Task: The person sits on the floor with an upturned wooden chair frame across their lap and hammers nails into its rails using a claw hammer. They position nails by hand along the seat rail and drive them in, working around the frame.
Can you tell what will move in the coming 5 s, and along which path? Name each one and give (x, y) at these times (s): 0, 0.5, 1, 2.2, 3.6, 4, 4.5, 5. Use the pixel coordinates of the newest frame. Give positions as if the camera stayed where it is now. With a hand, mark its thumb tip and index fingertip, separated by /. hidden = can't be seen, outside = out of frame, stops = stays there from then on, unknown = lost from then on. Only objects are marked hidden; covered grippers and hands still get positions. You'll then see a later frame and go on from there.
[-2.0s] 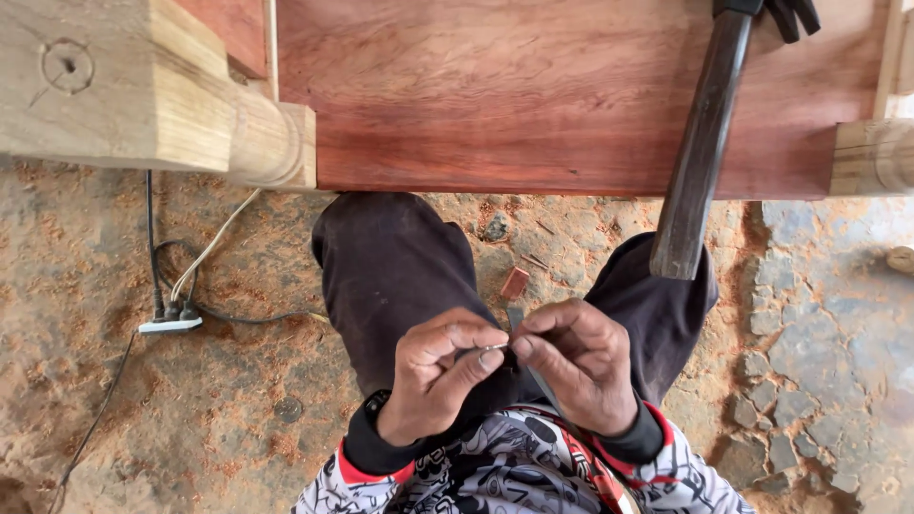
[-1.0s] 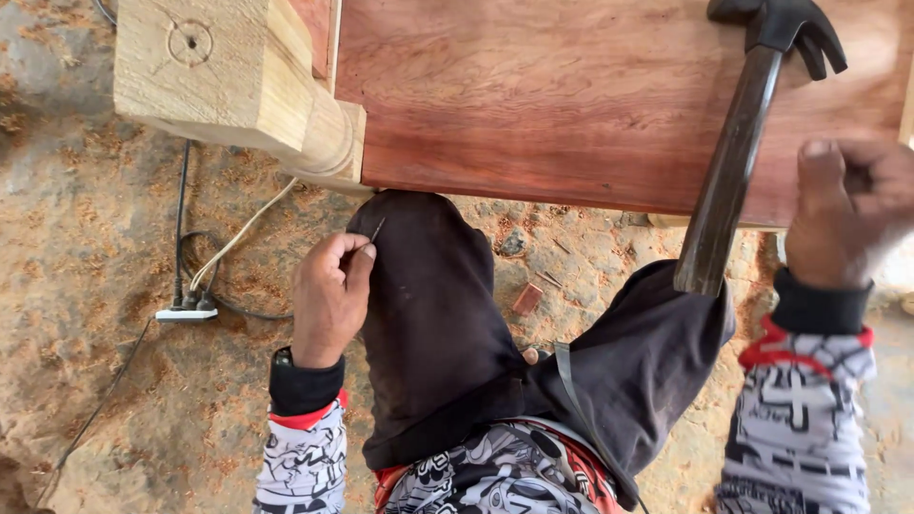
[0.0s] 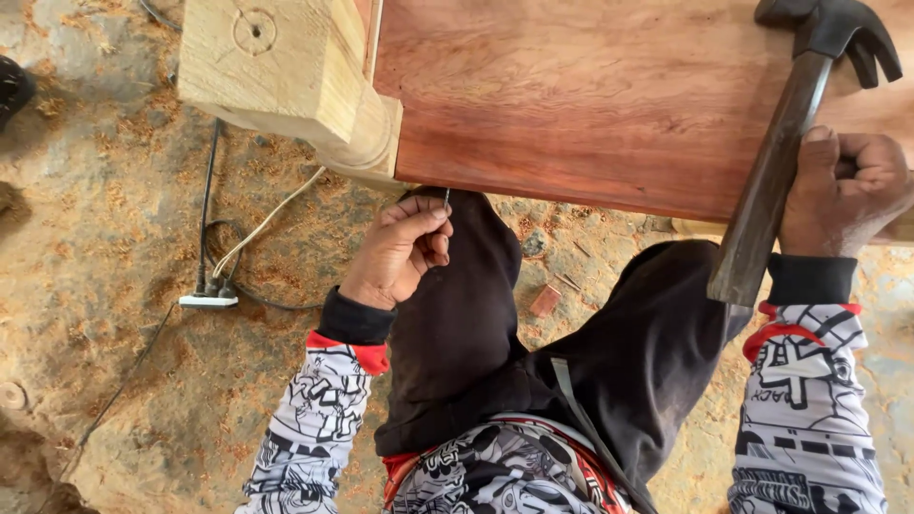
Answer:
left hand: (437, 213)/(442, 211) (452, 199)/(458, 205) (448, 198)/(455, 205) (452, 195)/(456, 199) (439, 192)/(447, 201) (440, 194)/(451, 199) (453, 205)/(448, 190) (444, 179)/(446, 170)
right hand: (820, 144)/(819, 164) (820, 152)/(818, 173) (824, 150)/(823, 168) (831, 138)/(829, 156) (443, 164)/(485, 146) (443, 175)/(489, 147) (442, 175)/(492, 143) (515, 124)/(535, 134)

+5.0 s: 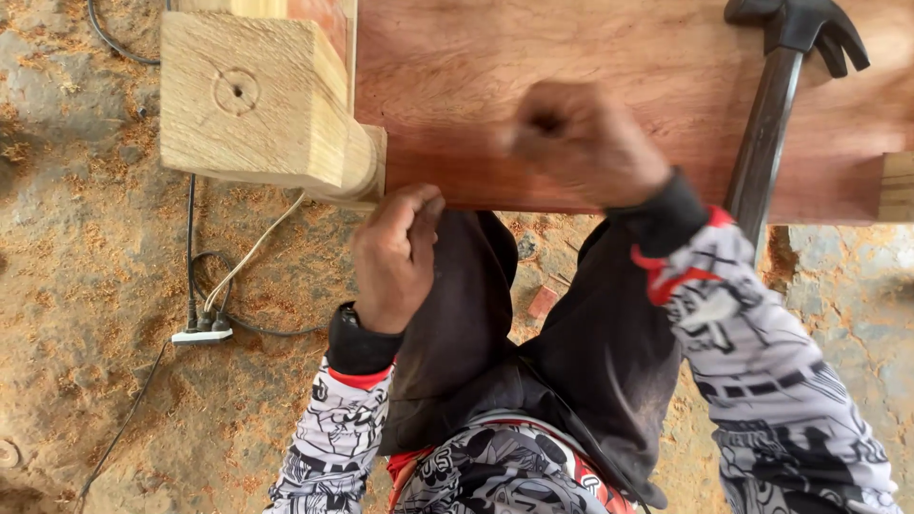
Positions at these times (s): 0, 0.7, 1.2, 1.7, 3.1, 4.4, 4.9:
claw hammer with dark wooden handle: (765, 128) (765, 128) (765, 128) (765, 128) (765, 128) (712, 154) (594, 243)
left hand: (433, 203)/(434, 193) (453, 193)/(443, 187) (456, 193)/(447, 192) (455, 188)/(446, 185) (449, 182)/(440, 182) (445, 197)/(438, 189) (451, 201)/(442, 192)
right hand: (502, 143)/(522, 151) (813, 134)/(808, 165) (804, 130)/(799, 156) (807, 120)/(800, 151) (801, 128)/(799, 152) (694, 257)/(704, 235) (596, 305)/(596, 251)

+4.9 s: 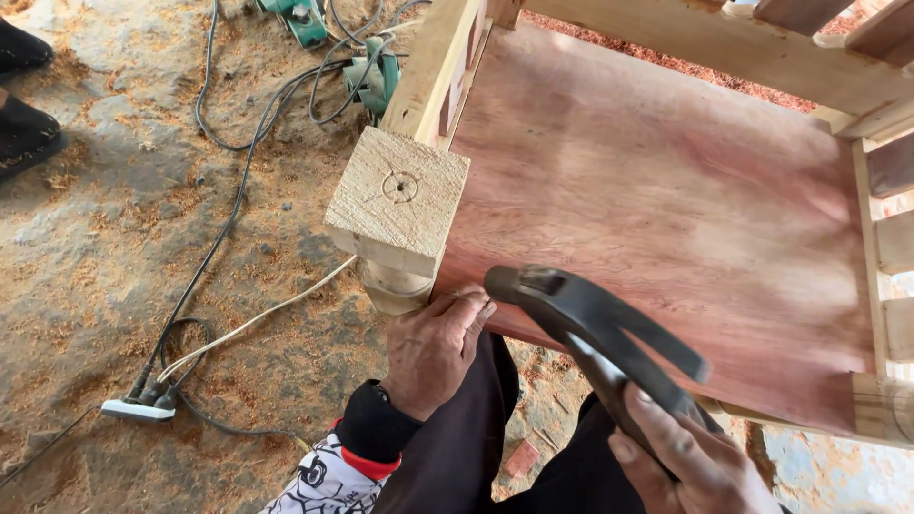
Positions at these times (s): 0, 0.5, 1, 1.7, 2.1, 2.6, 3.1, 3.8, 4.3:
claw hammer with dark wooden handle: (617, 378) (671, 398) (602, 371) (608, 379) (580, 355) (597, 361) (710, 378) (620, 363) (803, 402)
left hand: (492, 309)/(484, 299) (489, 309)/(482, 302) (489, 312)/(486, 302) (498, 342)/(489, 301) (490, 343)/(481, 297) (412, 190)/(414, 167) (405, 208)/(409, 191) (402, 211)/(406, 195) (399, 214)/(399, 198)
right hand: (615, 441)/(623, 384) (691, 412)/(691, 387) (597, 439)/(594, 362) (613, 447)/(623, 391) (600, 441)/(605, 377) (608, 431)/(625, 382) (622, 429)/(620, 367) (583, 428)/(585, 370) (577, 431)/(578, 368)

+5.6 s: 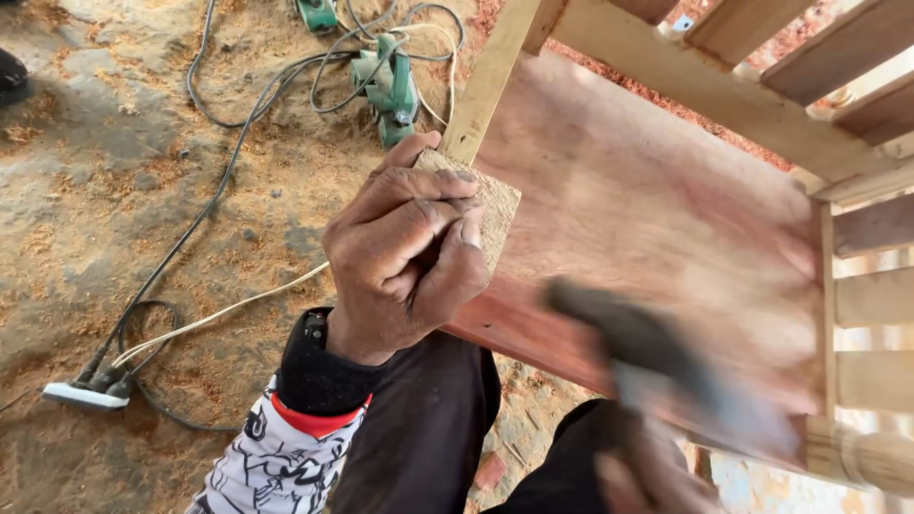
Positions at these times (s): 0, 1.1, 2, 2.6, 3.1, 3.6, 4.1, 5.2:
claw hammer with dark wooden handle: (636, 400) (783, 364) (744, 374) (700, 400) (621, 392) (559, 385) (570, 373) (555, 379)
left hand: (466, 222)/(469, 209) (463, 371)/(483, 378) (501, 350)/(502, 320) (477, 349)/(494, 312) (477, 345)/(490, 309) (476, 346)/(489, 311) (478, 344)/(483, 304) (471, 339)/(480, 307)
right hand: (570, 446)/(575, 376) (767, 368)/(780, 352) (722, 431)/(761, 380) (614, 461)/(636, 408) (578, 456)/(600, 400) (571, 458)/(581, 396) (588, 460)/(587, 389) (583, 443)/(586, 375)

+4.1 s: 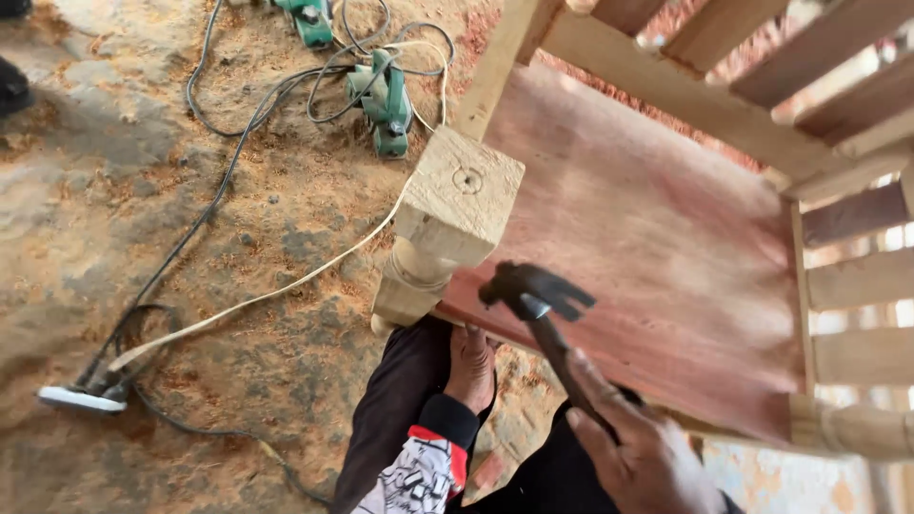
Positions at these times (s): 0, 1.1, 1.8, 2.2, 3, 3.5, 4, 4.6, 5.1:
claw hammer with dark wooden handle: (554, 347) (540, 350) (685, 423) (670, 423) (856, 472) (720, 437) (665, 422) (692, 417) (711, 404)
left hand: (468, 326)/(472, 291) (460, 323)/(469, 295) (594, 382)/(576, 349) (609, 375)/(576, 341) (601, 373)/(579, 345) (591, 372)/(570, 351) (584, 372)/(566, 360) (584, 373)/(572, 361) (567, 376)/(542, 337)
right hand: (572, 428)/(571, 361) (567, 408)/(568, 343) (686, 504)/(711, 450) (678, 495)/(699, 441) outside/(849, 491) (660, 489)/(679, 430) (662, 488)/(689, 431) (684, 496)/(702, 434) (707, 451)/(714, 402)

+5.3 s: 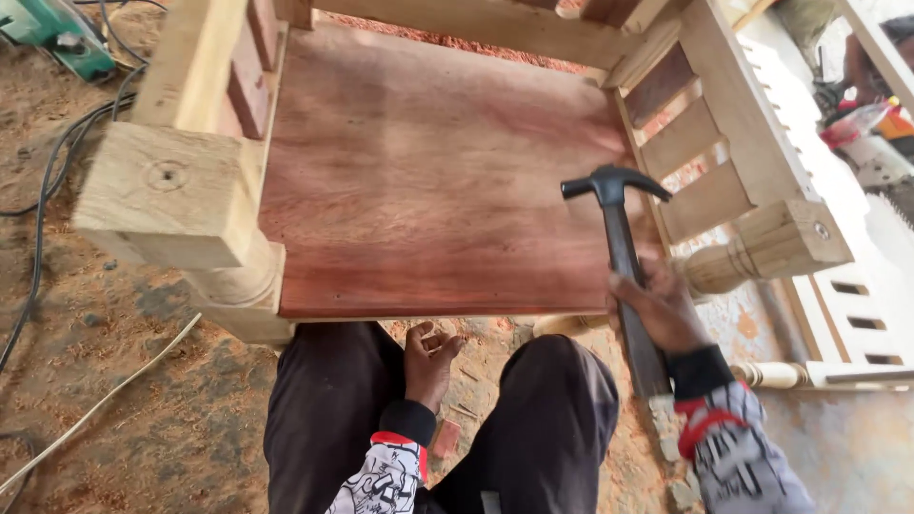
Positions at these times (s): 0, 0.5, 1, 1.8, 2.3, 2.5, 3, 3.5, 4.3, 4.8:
claw hammer with dark wooden handle: (623, 257) (621, 231) (623, 230) (623, 227) (632, 228) (650, 250) (667, 469) (616, 462) (613, 455) (613, 453)
left hand: (459, 339)/(434, 325) (432, 348)/(432, 350) (463, 380)/(465, 377) (503, 420)/(501, 418) (487, 463)/(482, 465) (507, 415)/(504, 422) (584, 338)/(586, 343) (589, 328)/(588, 331) (591, 318)/(596, 325) (583, 320)/(590, 322)
right hand: (610, 278)/(615, 281) (610, 248)/(610, 249) (609, 238)/(608, 238) (612, 251)/(610, 245) (615, 259)/(619, 254) (624, 299)/(639, 281) (624, 472)/(626, 462) (587, 458)/(583, 458) stops

